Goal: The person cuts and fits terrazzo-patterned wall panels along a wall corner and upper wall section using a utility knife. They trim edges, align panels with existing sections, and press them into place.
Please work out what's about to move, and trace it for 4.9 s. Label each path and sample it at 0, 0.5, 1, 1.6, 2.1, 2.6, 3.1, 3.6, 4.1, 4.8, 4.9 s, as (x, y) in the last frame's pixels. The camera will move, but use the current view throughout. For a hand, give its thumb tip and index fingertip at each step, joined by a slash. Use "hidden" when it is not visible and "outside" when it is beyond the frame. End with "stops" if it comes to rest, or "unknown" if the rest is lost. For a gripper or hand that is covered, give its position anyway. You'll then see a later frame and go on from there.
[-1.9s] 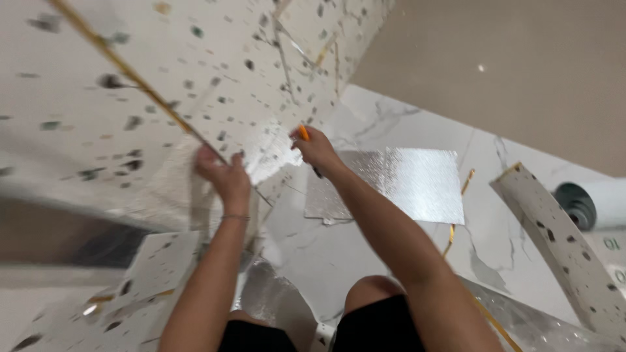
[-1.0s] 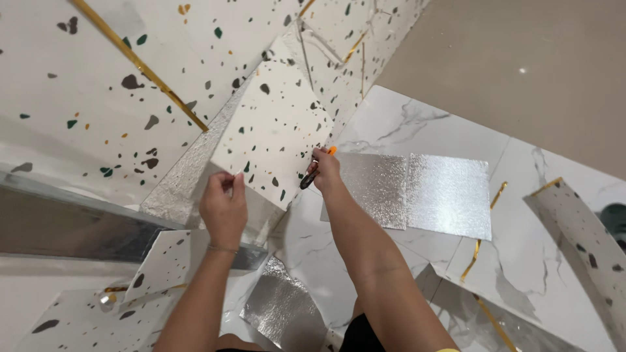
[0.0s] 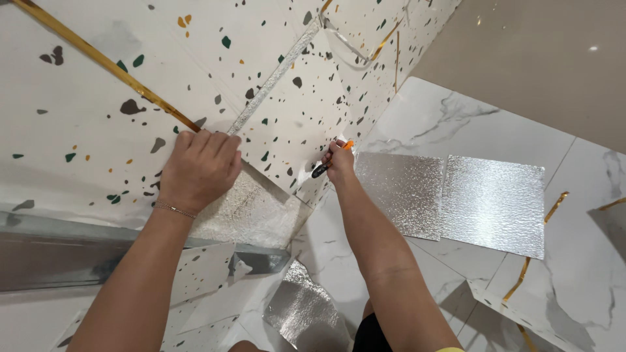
orange and black utility knife: (333, 160) (330, 159) (331, 159) (333, 150) (333, 150) (331, 149) (326, 151) stops
left hand: (237, 151)/(233, 143) (233, 157)/(245, 148) (246, 156)/(249, 139) (240, 151)/(245, 134) (245, 152)/(256, 135) (239, 156)/(249, 134) (235, 154)/(246, 134) (231, 155)/(241, 133) (227, 157)/(237, 135) stops
right hand: (332, 143)/(336, 141) (331, 143)/(331, 139) (333, 142)/(335, 139) (328, 130)/(334, 128) (333, 133)/(342, 123) (331, 132)/(339, 121) (327, 134)/(335, 124) stops

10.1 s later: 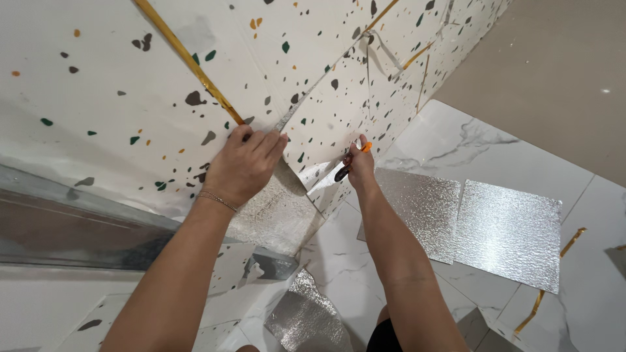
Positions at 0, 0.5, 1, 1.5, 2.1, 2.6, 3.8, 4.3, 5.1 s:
orange and black utility knife: (352, 162) (350, 161) (355, 161) (360, 160) (366, 160) (346, 143) (348, 183) (336, 187) (345, 196)
left hand: (272, 152)/(282, 135) (278, 151)/(287, 137) (271, 155)/(277, 142) (274, 160)/(282, 145) (268, 161)/(274, 147) (266, 156)/(267, 146) (269, 150)/(275, 137) (271, 144)/(280, 126) (269, 135)/(265, 132)
right hand: (353, 146)/(361, 137) (352, 145)/(359, 136) (350, 143)/(361, 130) (356, 141)/(366, 127) (355, 150)/(366, 138) (335, 127)/(345, 106) (334, 166)/(336, 165) (324, 168)/(325, 173) (336, 180)/(338, 180)

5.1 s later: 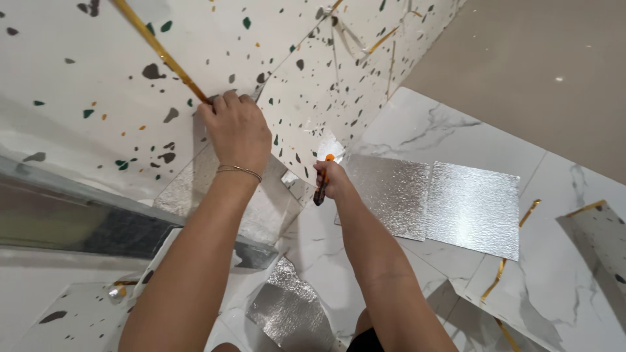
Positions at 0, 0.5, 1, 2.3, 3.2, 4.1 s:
terrazzo-patterned wall panel: (305, 106) (321, 128) (310, 112) (310, 109) (307, 109) (307, 104)
orange and black utility knife: (324, 180) (339, 189) (315, 179) stops
left hand: (248, 114)/(243, 111) (282, 156)/(277, 159) (265, 122)/(255, 122) (266, 119)/(254, 118) (261, 115)/(251, 119) (255, 112)/(247, 118)
right hand: (315, 164)/(317, 164) (325, 175)/(325, 178) (305, 162)/(310, 163) (308, 163)/(306, 167) stops

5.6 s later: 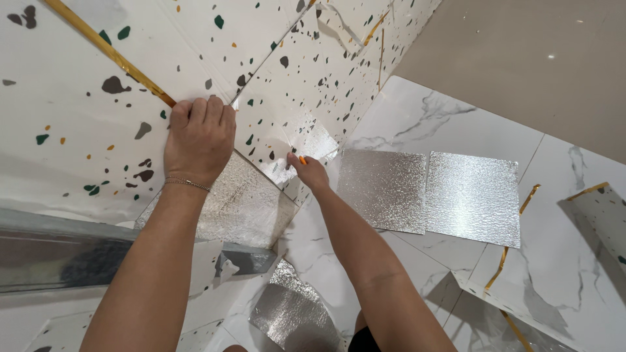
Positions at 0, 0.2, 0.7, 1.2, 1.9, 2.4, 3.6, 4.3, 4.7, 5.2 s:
right hand: (289, 154)/(298, 167) (291, 152)/(306, 144) (293, 149)/(299, 142) (298, 152)/(298, 154) (296, 162)/(297, 165) (299, 163)/(300, 161) (301, 156)/(301, 157) (300, 154)/(301, 155) (300, 151)/(298, 153) (297, 149)/(296, 152)

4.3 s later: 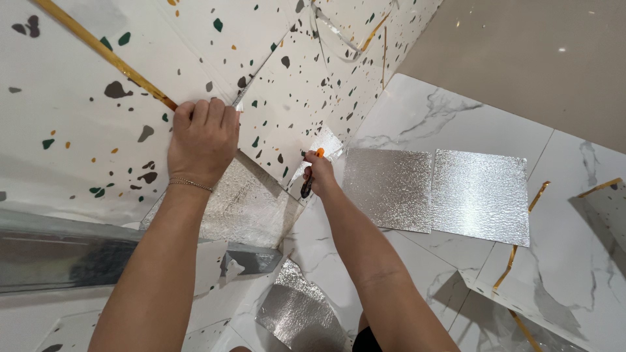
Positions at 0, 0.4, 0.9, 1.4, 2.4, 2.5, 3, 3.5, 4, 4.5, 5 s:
terrazzo-patterned wall panel: (290, 101) (291, 99) (293, 98) (294, 98) (296, 97) (296, 95) (299, 95) (299, 91) stops
orange and black utility knife: (312, 173) (311, 171) (312, 167) (313, 165) (313, 164) (315, 164) (321, 148) (335, 125) (339, 122) (300, 168) (304, 175)
left hand: (236, 114)/(225, 120) (237, 110)/(225, 119) (235, 112)/(227, 119) (236, 113)/(229, 119) (234, 114)/(230, 117) (233, 113)/(229, 117) (238, 111)/(233, 116) (238, 111)/(235, 111) (230, 115)/(228, 111) stops
right hand: (308, 153)/(308, 154) (307, 150)/(305, 152) (305, 148)/(304, 151) (303, 149)/(303, 151) (306, 147)/(305, 150) (305, 146)/(305, 149) (305, 144)/(322, 123) (324, 130)/(337, 103) (328, 124)/(339, 99) (291, 162)/(296, 159) (292, 159)/(291, 161)

